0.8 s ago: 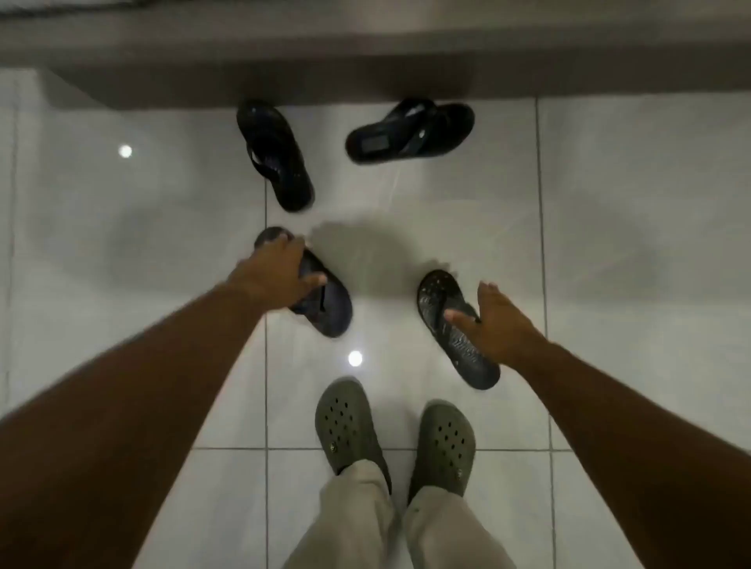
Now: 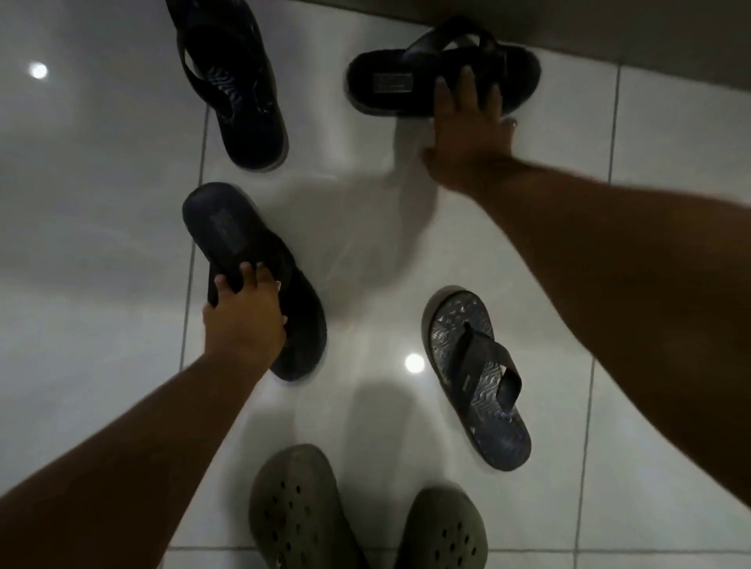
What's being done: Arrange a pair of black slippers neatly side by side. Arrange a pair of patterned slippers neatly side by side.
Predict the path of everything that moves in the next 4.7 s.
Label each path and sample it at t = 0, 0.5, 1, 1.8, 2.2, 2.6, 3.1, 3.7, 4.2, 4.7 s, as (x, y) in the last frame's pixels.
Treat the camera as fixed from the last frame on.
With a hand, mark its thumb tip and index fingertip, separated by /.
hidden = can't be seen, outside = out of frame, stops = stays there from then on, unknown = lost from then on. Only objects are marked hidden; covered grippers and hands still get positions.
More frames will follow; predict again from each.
plain black slipper: (256, 282) (291, 297) (359, 350) (393, 302) (393, 279) (394, 269) (367, 302) (333, 320) stops
plain black slipper: (442, 77) (419, 112) (340, 186) (278, 282) (244, 296) (263, 278) (273, 286) (237, 313) stops
patterned dark flip-flop: (229, 73) (229, 73) (229, 73) (229, 73) (229, 73) (229, 73) (229, 73) (229, 73) (225, 68) (460, 171)
left hand: (283, 320)/(259, 268) (309, 333)/(296, 279) (357, 305)/(342, 292) (282, 319)/(281, 245) (227, 298)/(192, 313) (279, 291)/(238, 324) (297, 351)/(285, 273) (249, 259)/(203, 199) (258, 155)/(242, 105) (427, 246)/(452, 207)
right hand: (428, 153)/(441, 82) (407, 181)/(403, 130) (374, 253)/(366, 212) (355, 344)/(373, 299) (360, 327)/(375, 275) (362, 317)/(378, 264) (346, 357)/(366, 293) (334, 317)/(379, 244) (403, 233)/(450, 177) (456, 353)/(489, 291)

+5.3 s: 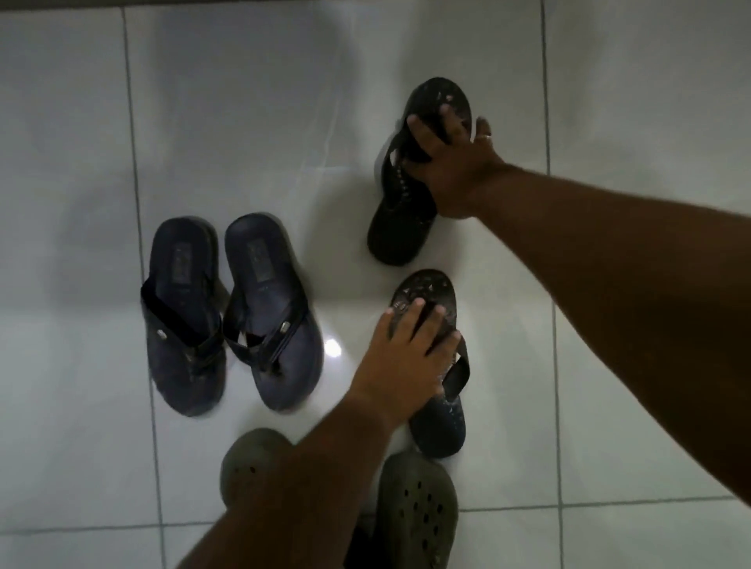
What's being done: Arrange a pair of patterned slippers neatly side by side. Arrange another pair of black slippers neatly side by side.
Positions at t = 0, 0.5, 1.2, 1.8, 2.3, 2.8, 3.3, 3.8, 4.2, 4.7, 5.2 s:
patterned dark flip-flop: (419, 171) (522, 220) (469, 293) (461, 319) (456, 310) (420, 300) (420, 301) (567, 296) (593, 297) stops
patterned dark flip-flop: (431, 361) (397, 338) (412, 314) (446, 259) (453, 252) (511, 301) (497, 293) (655, 294) (717, 305) hidden hidden
left hand: (443, 382)/(455, 328) (381, 336)/(404, 280) (429, 328)/(375, 277) (433, 305)/(457, 220) (456, 335)/(419, 294) (419, 342)/(420, 257) (436, 353)/(429, 282) (588, 348)/(592, 279) (585, 352)/(586, 260) (217, 367)/(197, 280) (193, 370)/(185, 306)
right hand: (436, 200)/(402, 157) (515, 257)/(529, 193) (487, 308)/(463, 260) (493, 321)/(507, 275) (471, 278)/(453, 237) (472, 330)/(498, 325) (477, 330)/(484, 290) (623, 326)/(631, 288) (645, 315)/(670, 271) (236, 353)/(251, 287) (231, 361)/(245, 312)

